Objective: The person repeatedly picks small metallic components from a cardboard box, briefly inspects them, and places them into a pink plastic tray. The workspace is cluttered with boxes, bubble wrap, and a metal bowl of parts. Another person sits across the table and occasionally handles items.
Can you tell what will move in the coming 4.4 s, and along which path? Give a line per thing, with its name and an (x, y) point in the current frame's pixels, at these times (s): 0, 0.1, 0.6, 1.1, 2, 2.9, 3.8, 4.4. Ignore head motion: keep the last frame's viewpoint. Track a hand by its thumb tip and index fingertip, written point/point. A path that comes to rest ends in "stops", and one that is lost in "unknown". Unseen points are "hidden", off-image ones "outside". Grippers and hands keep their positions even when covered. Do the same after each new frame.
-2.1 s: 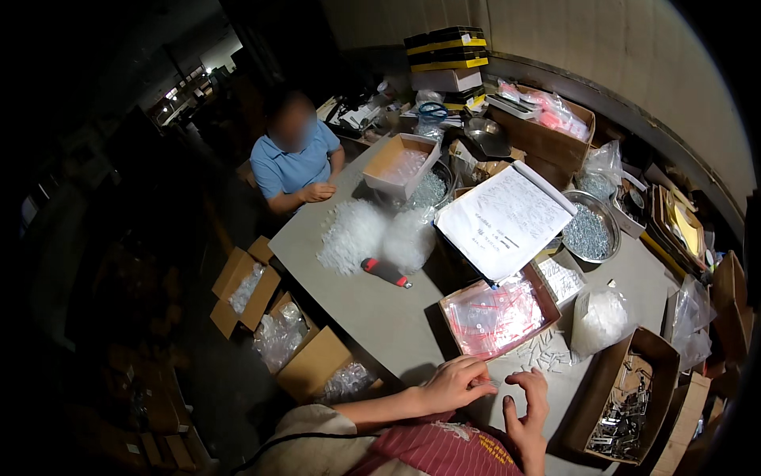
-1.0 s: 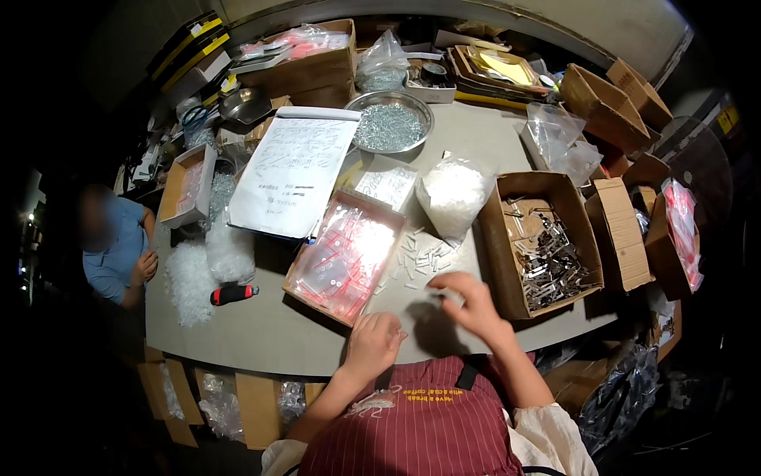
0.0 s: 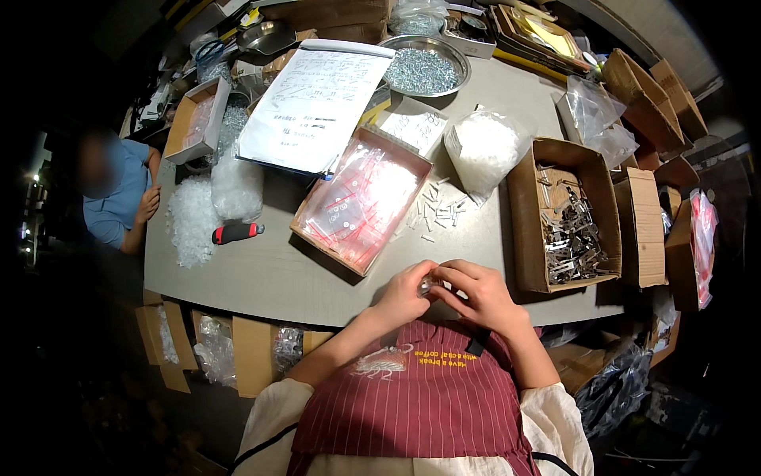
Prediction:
small clear zip bag: (426, 287) (429, 284) (425, 273) (402, 282) (408, 279) (448, 252) (449, 246) (434, 268)
flat metal piece: hidden hidden hidden hidden (537, 179) (468, 228) (449, 252) (434, 276)
left hand: (440, 291)/(437, 273) (440, 292)/(439, 272) (433, 279)/(430, 263) (417, 285)/(412, 276) (424, 283)/(418, 273) (464, 264)/(458, 245) (438, 244)/(443, 233) (429, 256)/(427, 249)
right hand: (441, 289)/(440, 274) (452, 290)/(443, 276) (490, 261)/(471, 240) (544, 190)/(545, 179) (540, 181)/(545, 181) (482, 244)/(479, 234) (478, 251)/(472, 233) (442, 263)/(449, 254)

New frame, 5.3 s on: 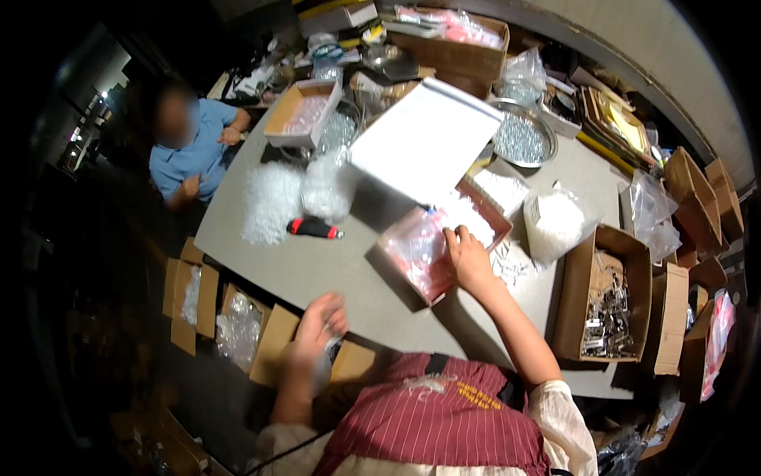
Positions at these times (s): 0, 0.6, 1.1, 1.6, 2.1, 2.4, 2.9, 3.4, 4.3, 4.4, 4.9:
small clear zip bag: hidden (455, 240) (430, 307) (457, 317) (471, 309) (487, 320) (493, 323) (467, 317) (473, 326) stops
small white plastic pegs: hidden hidden (507, 281) (513, 288) (519, 294) hidden hidden hidden hidden hidden hidden
left hand: (335, 296)/(336, 306) (344, 282)/(344, 275) (420, 304)/(422, 298) (457, 317)/(463, 314) (473, 315)/(465, 311) (485, 325)/(480, 315) (482, 324)/(495, 309) (478, 323)/(474, 310) (483, 337)/(483, 325) stops
right hand: (455, 261)/(449, 231) (467, 244)/(464, 237) (507, 289)/(513, 285) (522, 299)/(523, 297) (530, 299)/(534, 297) (527, 307)/(529, 301) (503, 351)/(498, 327) (582, 280)/(582, 265) (594, 258)/(597, 257) (590, 252)/(595, 256) (588, 262)/(590, 245)

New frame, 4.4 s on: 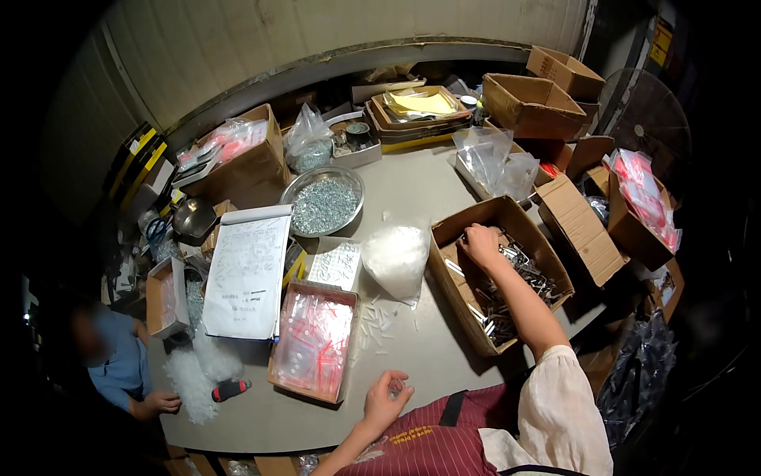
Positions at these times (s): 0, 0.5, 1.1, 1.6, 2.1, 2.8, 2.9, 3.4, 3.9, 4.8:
small clear zip bag: (395, 386) (395, 387) (399, 386) (399, 385) (407, 379) (413, 377) (413, 378) (407, 374) (388, 368) (366, 386)
flat metal piece: hidden hidden hidden hidden hidden (414, 381) (412, 381) (403, 379) (392, 377) (369, 390)
left hand: (410, 388)/(403, 379) (411, 387)/(404, 378) (414, 389)/(405, 375) (412, 388)/(404, 374) (419, 383)/(409, 374) (418, 372)/(411, 356) (419, 372)/(411, 359) (416, 374)/(410, 360) (378, 365)/(377, 357) (350, 381)/(357, 377)
right hand: (461, 241)/(469, 239) (465, 250)/(455, 236) (473, 233)/(477, 226) (472, 235)/(476, 226) (482, 219)/(486, 214) (408, 366)/(412, 357) (405, 368)/(419, 358) (421, 374)/(401, 372) (401, 366)/(405, 359) (385, 381)/(385, 378)

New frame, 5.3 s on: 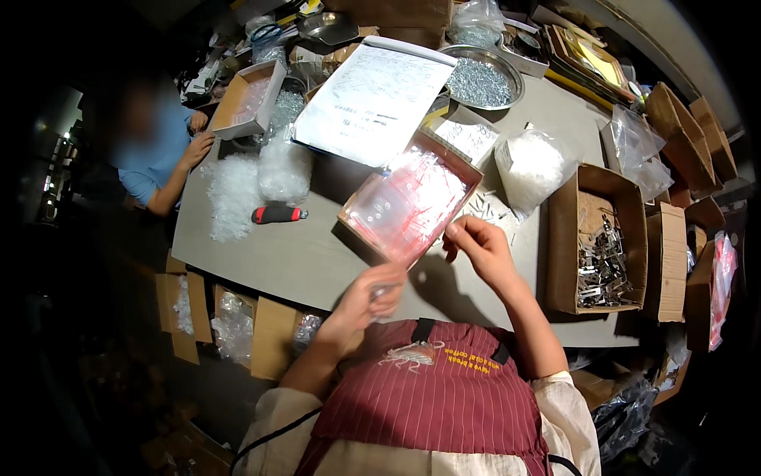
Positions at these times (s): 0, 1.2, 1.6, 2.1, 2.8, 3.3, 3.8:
small clear zip bag: hidden (439, 243) (453, 292) (465, 274) (470, 276) (481, 283) (464, 284)
small white plastic pegs: hidden hidden (504, 221) (507, 224) (494, 271) hidden hidden
left hand: (395, 270)/(396, 281) (421, 253)/(430, 238) (448, 290)/(457, 287) (466, 282)/(458, 281) (467, 284)/(462, 274) (472, 287)/(482, 272) (476, 292)/(469, 282)
right hand: (450, 227)/(446, 241) (454, 231)/(450, 243) (507, 228)/(514, 228) (506, 233)/(510, 227) (493, 272)/(497, 263) (494, 313)/(479, 290) (578, 232)/(579, 218)

